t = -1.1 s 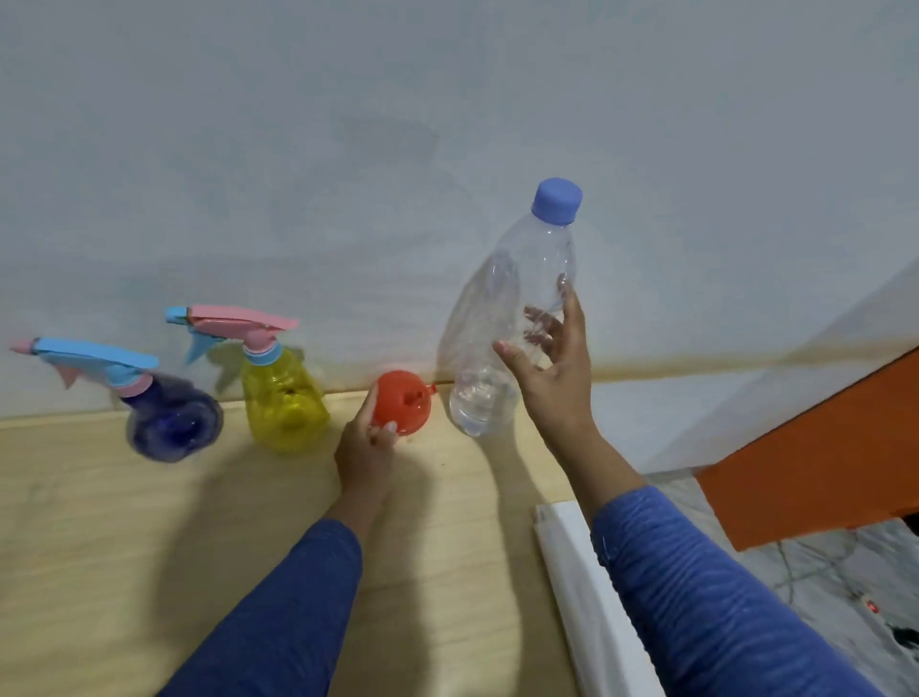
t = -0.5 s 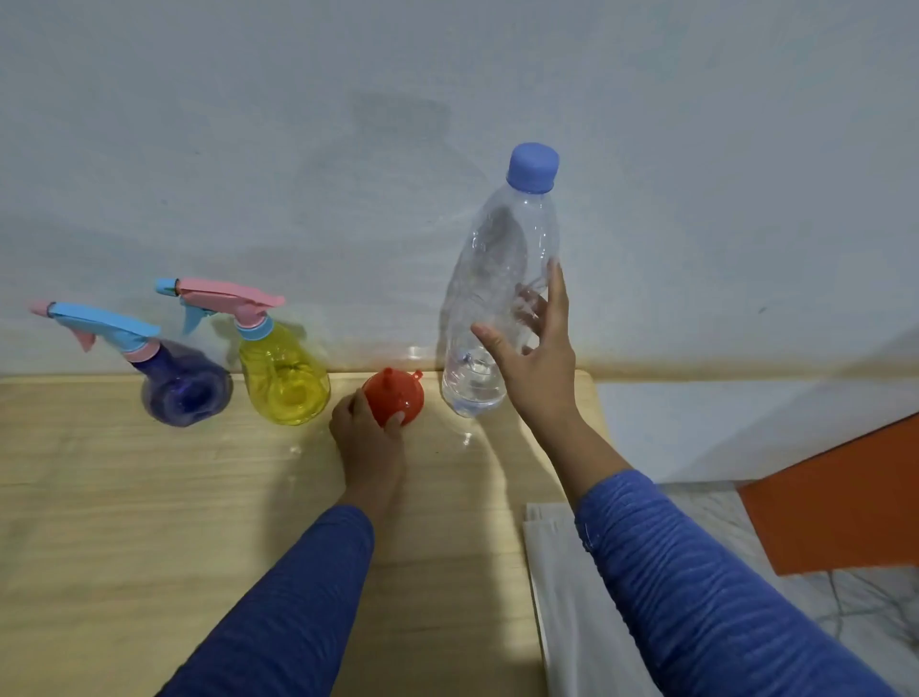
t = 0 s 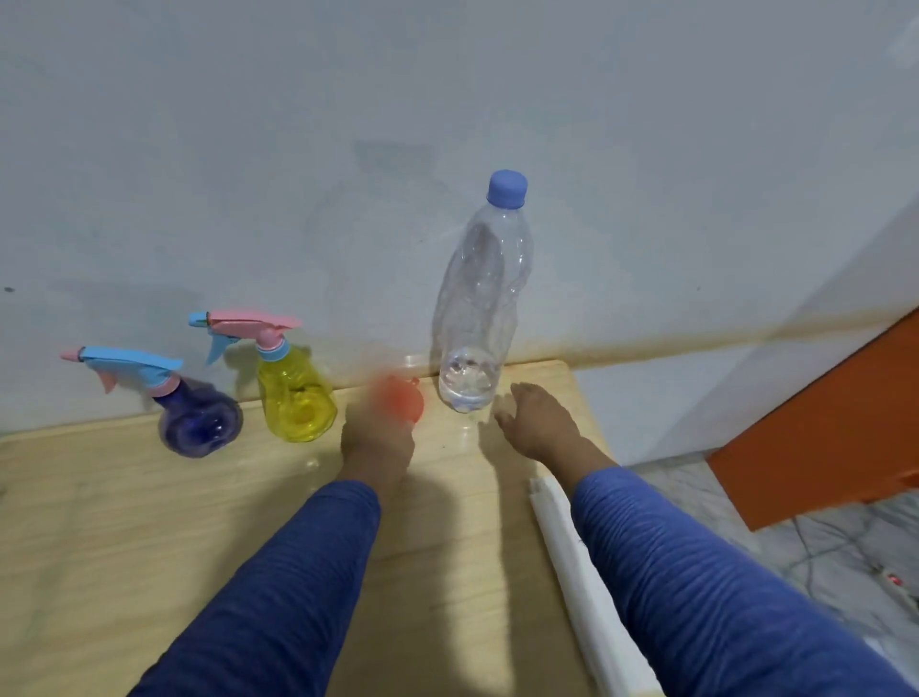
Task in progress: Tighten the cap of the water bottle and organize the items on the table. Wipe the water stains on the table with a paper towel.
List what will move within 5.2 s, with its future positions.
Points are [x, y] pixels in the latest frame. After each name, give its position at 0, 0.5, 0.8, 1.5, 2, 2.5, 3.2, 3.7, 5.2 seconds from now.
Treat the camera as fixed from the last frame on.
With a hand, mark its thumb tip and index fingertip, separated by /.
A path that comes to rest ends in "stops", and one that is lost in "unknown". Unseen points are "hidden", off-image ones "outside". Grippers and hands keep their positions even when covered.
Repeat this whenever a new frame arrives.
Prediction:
white paper towel sheet: [592, 589] [592, 589] [592, 589] [607, 565] [608, 567] [603, 572] [443, 477] [438, 473] [56, 588]
left hand: [407, 416]/[368, 389] [435, 382]/[432, 350] [568, 501]/[563, 449] [593, 650]/[612, 621] [595, 607]/[604, 602] [572, 474]/[578, 487] [396, 524]/[397, 528] [437, 494]/[435, 444] outside/[6, 573]
right hand: [499, 406]/[515, 387] [535, 420]/[568, 397] [630, 539]/[667, 510] [605, 696]/[620, 665] [636, 672]/[632, 661] [690, 583]/[681, 576] [499, 529]/[501, 541] [454, 489]/[468, 447] [19, 623]/[47, 562]

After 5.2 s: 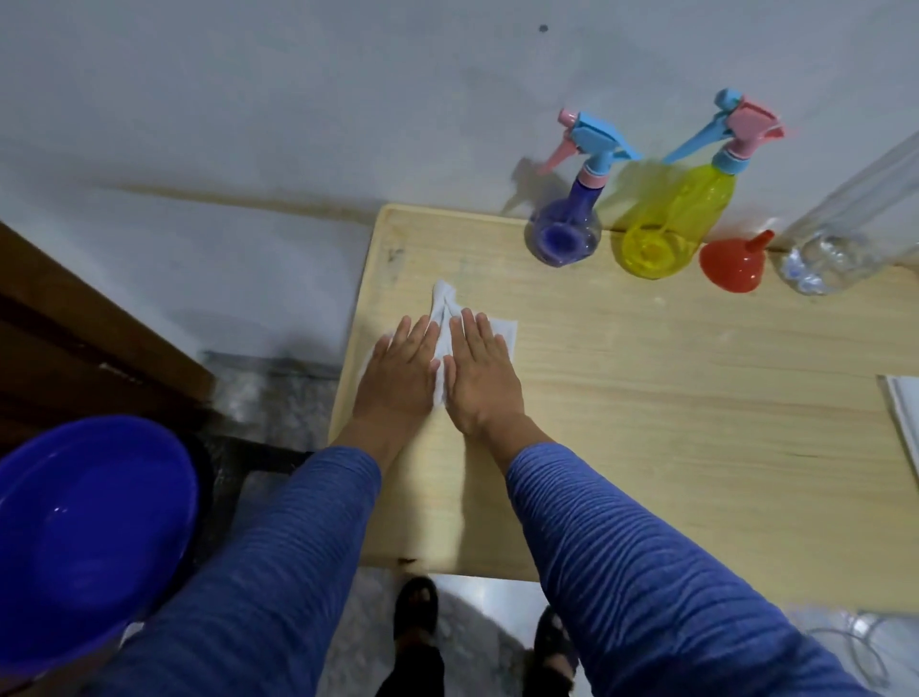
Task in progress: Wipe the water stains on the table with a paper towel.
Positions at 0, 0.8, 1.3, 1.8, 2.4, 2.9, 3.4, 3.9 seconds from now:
white paper towel sheet: [444, 342] [713, 418] [818, 465] [611, 417] [480, 484] [686, 519] [835, 524] [845, 542]
left hand: [430, 355]/[429, 315] [707, 440]/[689, 416] [826, 484]/[788, 452] [610, 436]/[600, 393] [471, 517]/[461, 477] [707, 564]/[662, 490] [822, 544]/[799, 492] [861, 610]/[824, 562]
right hand: [451, 355]/[459, 316] [731, 430]/[737, 390] [829, 485]/[847, 446] [612, 437]/[629, 396] [485, 513]/[492, 458] [696, 544]/[697, 489] [854, 553]/[856, 498] [851, 605]/[852, 574]

